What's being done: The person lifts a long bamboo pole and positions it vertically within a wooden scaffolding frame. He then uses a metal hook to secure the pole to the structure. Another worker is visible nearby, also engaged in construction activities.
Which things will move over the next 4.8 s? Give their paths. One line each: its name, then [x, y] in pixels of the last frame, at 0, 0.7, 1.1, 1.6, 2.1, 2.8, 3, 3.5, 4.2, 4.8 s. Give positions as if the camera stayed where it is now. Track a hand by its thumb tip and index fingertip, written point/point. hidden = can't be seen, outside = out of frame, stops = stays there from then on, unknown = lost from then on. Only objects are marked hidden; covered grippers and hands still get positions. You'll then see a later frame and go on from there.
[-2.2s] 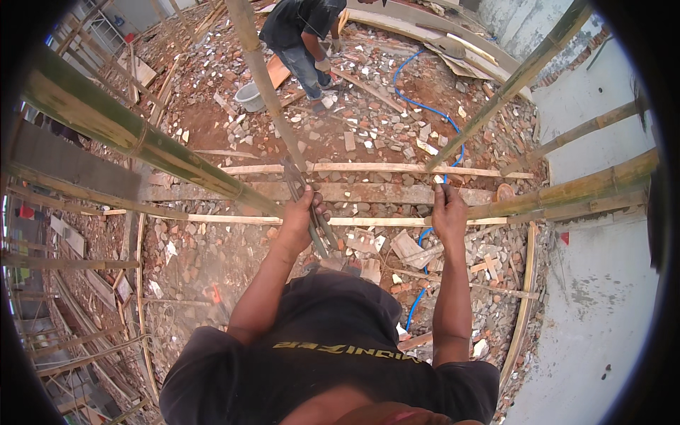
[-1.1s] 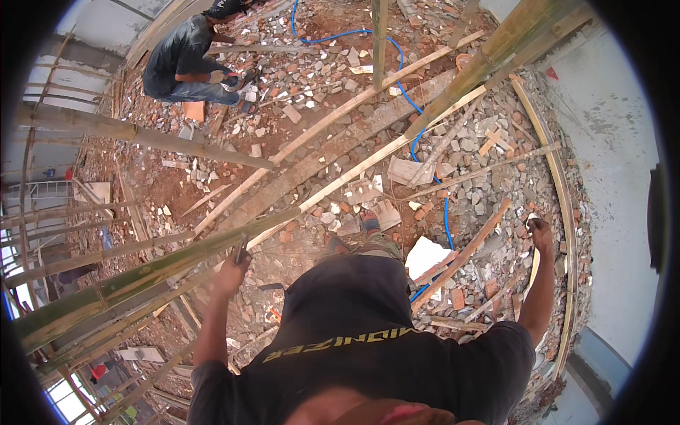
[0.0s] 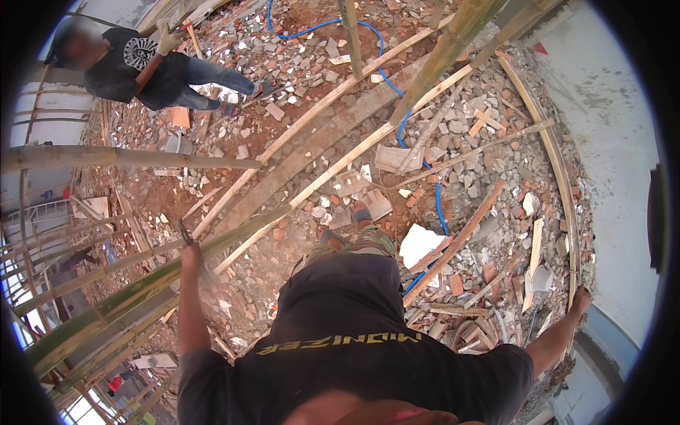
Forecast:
metal pincers: [186, 236] [230, 267] [237, 248] [271, 255] [249, 273] [238, 288] [233, 301] [221, 333] [182, 365] [181, 309]
left hand: [195, 242]/[194, 248] [235, 269]/[236, 272] [249, 258]/[248, 261] [283, 255]/[283, 253] [258, 272]/[261, 270] [244, 293]/[245, 286] [239, 301]/[242, 299] [226, 332]/[231, 329] [181, 359]/[184, 353] [188, 312]/[191, 308]
right hand: [576, 279]/[576, 286] [471, 275]/[469, 276] [449, 298]/[446, 302] [351, 219]/[329, 213] [342, 192]/[322, 184] [298, 249]/[281, 272] [235, 250]/[237, 276] [171, 226]/[188, 259] [183, 251]/[208, 265] [218, 316]/[218, 321]

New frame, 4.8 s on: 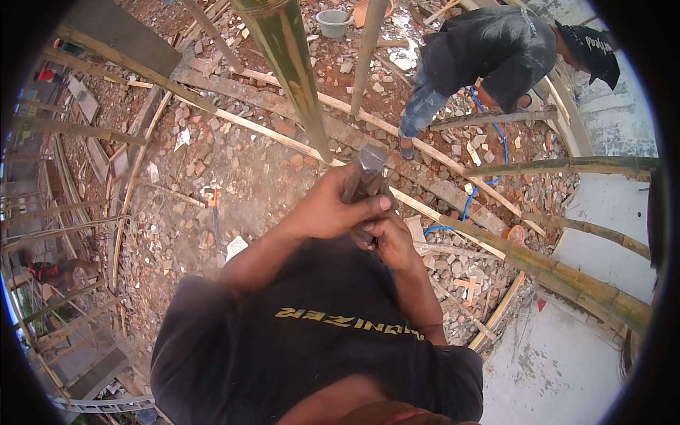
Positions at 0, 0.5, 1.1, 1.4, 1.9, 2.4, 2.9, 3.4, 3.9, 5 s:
metal pincers: [368, 177] [352, 171] [360, 197] [371, 209] [375, 202] [364, 185] [378, 196] [388, 221] [375, 204] [368, 213]
thin piece of tie wire: hidden [386, 214] [382, 203] [386, 208] [392, 216] [394, 209] [393, 206] [390, 191] [394, 199] [400, 209]
left hand: [386, 199]/[380, 194] [374, 197]/[365, 191] [377, 209]/[364, 204] [375, 220]/[368, 208] [377, 222]/[379, 202] [377, 212]/[377, 206] [377, 211]/[379, 202] [369, 224]/[386, 200] [380, 220]/[384, 203] [381, 230]/[387, 211]
right hand: [370, 225]/[356, 224] [393, 208]/[404, 189] [385, 205]/[387, 190] [384, 210]/[384, 202] [397, 199]/[397, 196] [403, 199]/[402, 195] [398, 192]/[396, 189] [395, 197]/[394, 196] [403, 195]/[399, 195] [412, 209]/[416, 202]

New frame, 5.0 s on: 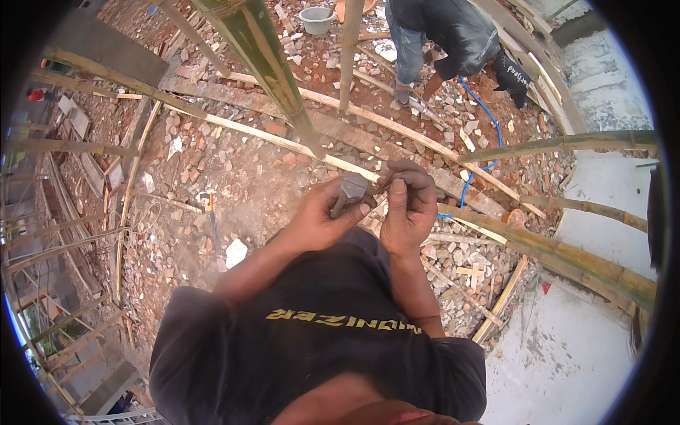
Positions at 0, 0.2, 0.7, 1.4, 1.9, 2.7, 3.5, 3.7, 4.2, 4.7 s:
metal pincers: [351, 192] [349, 185] [336, 178] [335, 166] [338, 164] [220, 160] [282, 247] hidden hidden hidden
thin piece of tie wire: [382, 185] [378, 184] [373, 184] [370, 174] [370, 179] hidden hidden hidden hidden [391, 174]
left hand: [365, 208]/[370, 189] [368, 198]/[368, 187] [364, 199]/[361, 187] [360, 188]/[360, 184] [360, 187]/[362, 179] [231, 154]/[238, 148] [283, 252]/[284, 244] [286, 241]/[286, 234] [281, 225]/[278, 221] [372, 185]/[379, 158]
right hand: [394, 183]/[398, 176] [389, 178]/[394, 170] [389, 175]/[395, 160] [380, 171]/[382, 154] [382, 185]/[384, 159] [491, 180]/[489, 173] [472, 168]/[476, 165] [461, 158]/[463, 154] [452, 186]/[455, 183] [414, 184]/[408, 174]

